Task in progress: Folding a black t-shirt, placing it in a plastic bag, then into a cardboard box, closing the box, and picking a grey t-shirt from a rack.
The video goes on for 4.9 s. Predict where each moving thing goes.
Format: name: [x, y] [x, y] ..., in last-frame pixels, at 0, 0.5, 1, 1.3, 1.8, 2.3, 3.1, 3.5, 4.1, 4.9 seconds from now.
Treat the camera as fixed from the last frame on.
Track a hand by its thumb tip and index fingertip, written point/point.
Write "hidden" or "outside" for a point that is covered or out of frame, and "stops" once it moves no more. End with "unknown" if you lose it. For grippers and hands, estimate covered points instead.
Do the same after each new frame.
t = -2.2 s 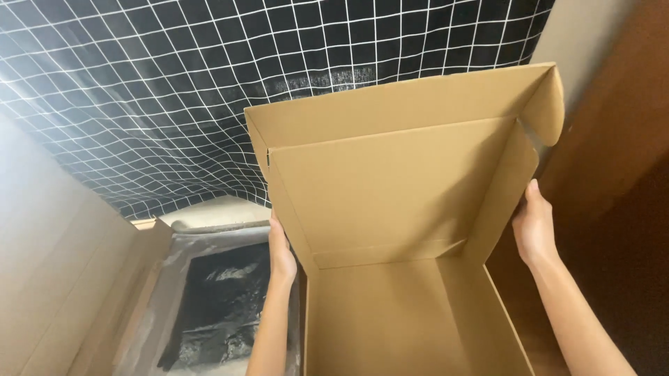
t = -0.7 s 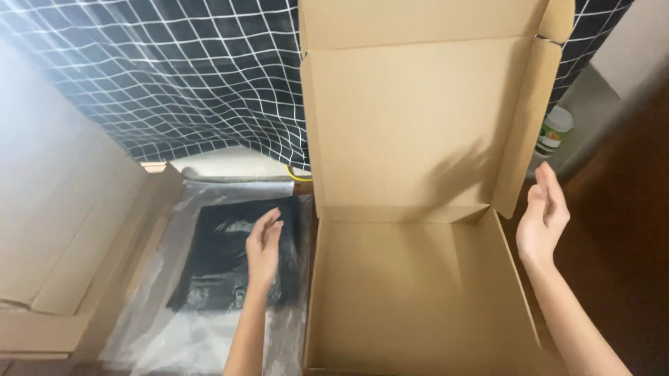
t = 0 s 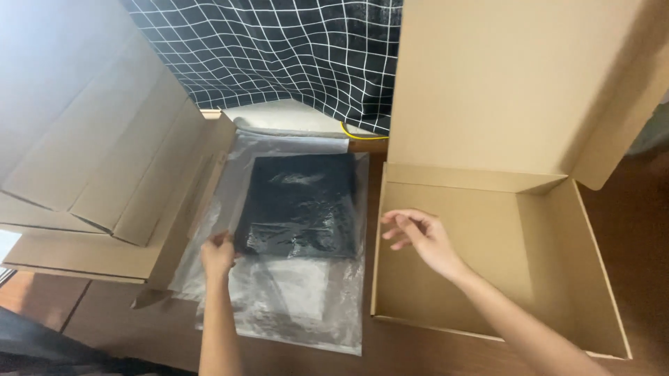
black t-shirt in clear plastic bag: [298, 214] [290, 209] [287, 214] [284, 212] [275, 198] [279, 197] [278, 212] [282, 219] [281, 225] [278, 226]
left hand: [229, 237]/[227, 235] [221, 251]/[223, 253] [212, 247]/[214, 249] [205, 243]/[210, 243] [192, 205]/[197, 209] [188, 211]/[195, 217] [193, 251]/[197, 253] [197, 245]/[197, 251] [191, 245]/[192, 252] [181, 247]/[186, 251]
right hand: [398, 218]/[386, 215] [334, 244]/[357, 236] [332, 267]/[336, 267] [326, 261]/[331, 264] [326, 216]/[329, 224] [331, 250]/[331, 251] [329, 249]/[337, 255] [333, 264]/[338, 267] [333, 267]/[336, 267] [327, 310]/[327, 318]

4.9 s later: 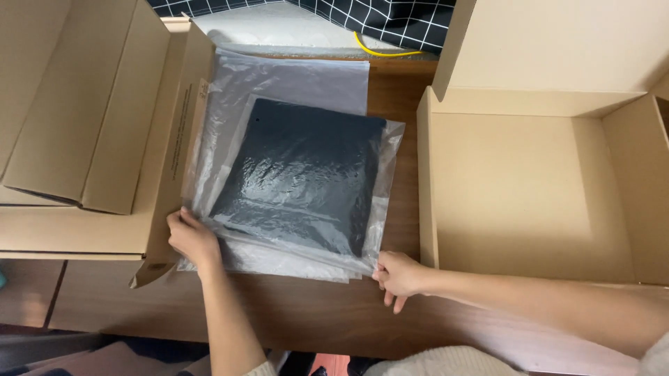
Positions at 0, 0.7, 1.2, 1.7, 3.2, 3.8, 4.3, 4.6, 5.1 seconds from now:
black t-shirt in clear plastic bag: [303, 178] [305, 177] [306, 170] [303, 170] outside [579, 221] [572, 207] [569, 184] [583, 194]
left hand: [180, 212]/[187, 215] [211, 191]/[206, 199] [222, 171]/[220, 173] [223, 169]/[224, 169] [485, 142]/[470, 160] [458, 207]/[451, 191] [461, 188]/[454, 181] [450, 166]/[449, 154] [462, 181]/[452, 167]
right hand: [378, 272]/[379, 280] [383, 208]/[382, 210] [379, 194]/[376, 203] [380, 181]/[379, 179] outside [619, 198]/[622, 185] [617, 196]/[620, 197] [624, 180]/[629, 174] [634, 214]/[637, 213]

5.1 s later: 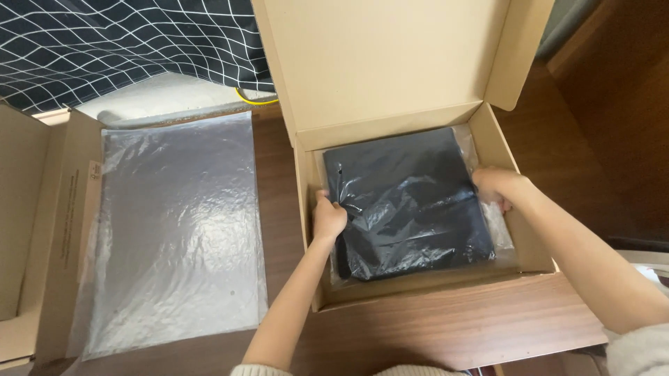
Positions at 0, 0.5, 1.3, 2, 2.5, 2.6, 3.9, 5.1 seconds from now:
brown cardboard mailer box: [402, 131] [402, 131] [402, 131] [367, 131] [356, 114] [354, 112] [374, 130] [363, 153]
black t-shirt in clear plastic bag: [406, 202] [407, 204] [362, 195] stops
left hand: [337, 204]/[330, 193] [378, 194]/[365, 163] [320, 211]/[304, 165] [272, 197]/[265, 180] [263, 176]/[254, 160] [257, 157]/[241, 142] [202, 111]/[203, 102] [212, 207]/[196, 143]
right hand: [490, 200]/[495, 199] [438, 163]/[447, 145] [511, 152]/[529, 124] [473, 154]/[474, 154] [458, 130]/[457, 131] [464, 112]/[464, 111] [555, 49]/[542, 83] [571, 153]/[543, 108]

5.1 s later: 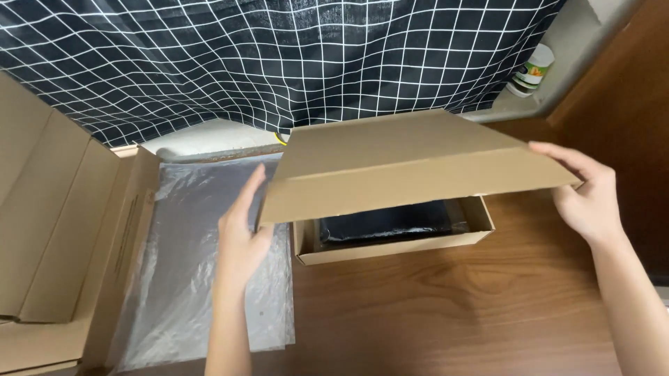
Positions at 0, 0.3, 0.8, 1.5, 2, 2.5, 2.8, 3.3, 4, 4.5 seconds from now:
brown cardboard mailer box: [392, 178] [388, 191] [385, 199] [384, 200] [389, 187] [390, 187] [389, 188] [392, 189] [388, 183] [385, 199]
left hand: [268, 218]/[263, 167] [279, 254]/[294, 224] [287, 273]/[300, 260] [297, 278]/[298, 262] [300, 247]/[276, 214] [297, 256]/[271, 224] [295, 259]/[269, 222] [294, 276]/[276, 225] [293, 260]/[274, 227] [306, 253]/[295, 245]
right hand: [562, 185]/[535, 149] [535, 223]/[514, 207] [518, 260]/[494, 248] [507, 265]/[490, 246] [543, 217]/[533, 178] [537, 213]/[527, 183] [529, 222]/[520, 186] [538, 225]/[527, 191] [504, 220]/[520, 197] [499, 230]/[502, 225]

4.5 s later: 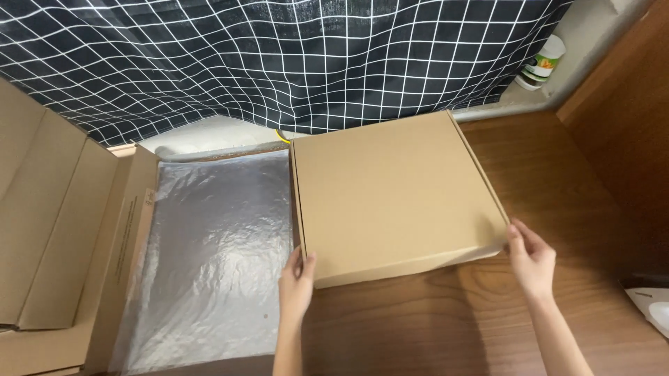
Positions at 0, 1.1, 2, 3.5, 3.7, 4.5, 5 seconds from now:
brown cardboard mailer box: [392, 198] [399, 210] [442, 342] hidden hidden outside outside
left hand: [311, 255]/[300, 246] [304, 251]/[298, 249] outside unknown
right hand: [511, 230]/[513, 224] [493, 218]/[491, 208] [587, 368]/[547, 341] unknown

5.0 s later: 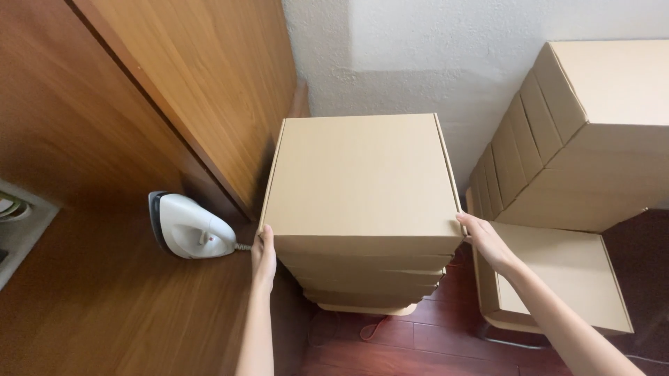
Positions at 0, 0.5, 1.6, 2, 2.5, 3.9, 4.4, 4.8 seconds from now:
brown cardboard mailer box: [361, 180] [359, 179] [368, 201] [368, 201] [368, 201] hidden hidden hidden
left hand: [266, 225]/[261, 224] [267, 226]/[263, 223] [238, 235]/[244, 226] [260, 341]/[258, 342] outside unknown
right hand: [452, 215]/[447, 208] [451, 221]/[451, 209] [454, 173]/[445, 166] [417, 175]/[411, 183] [361, 244]/[376, 261] unknown

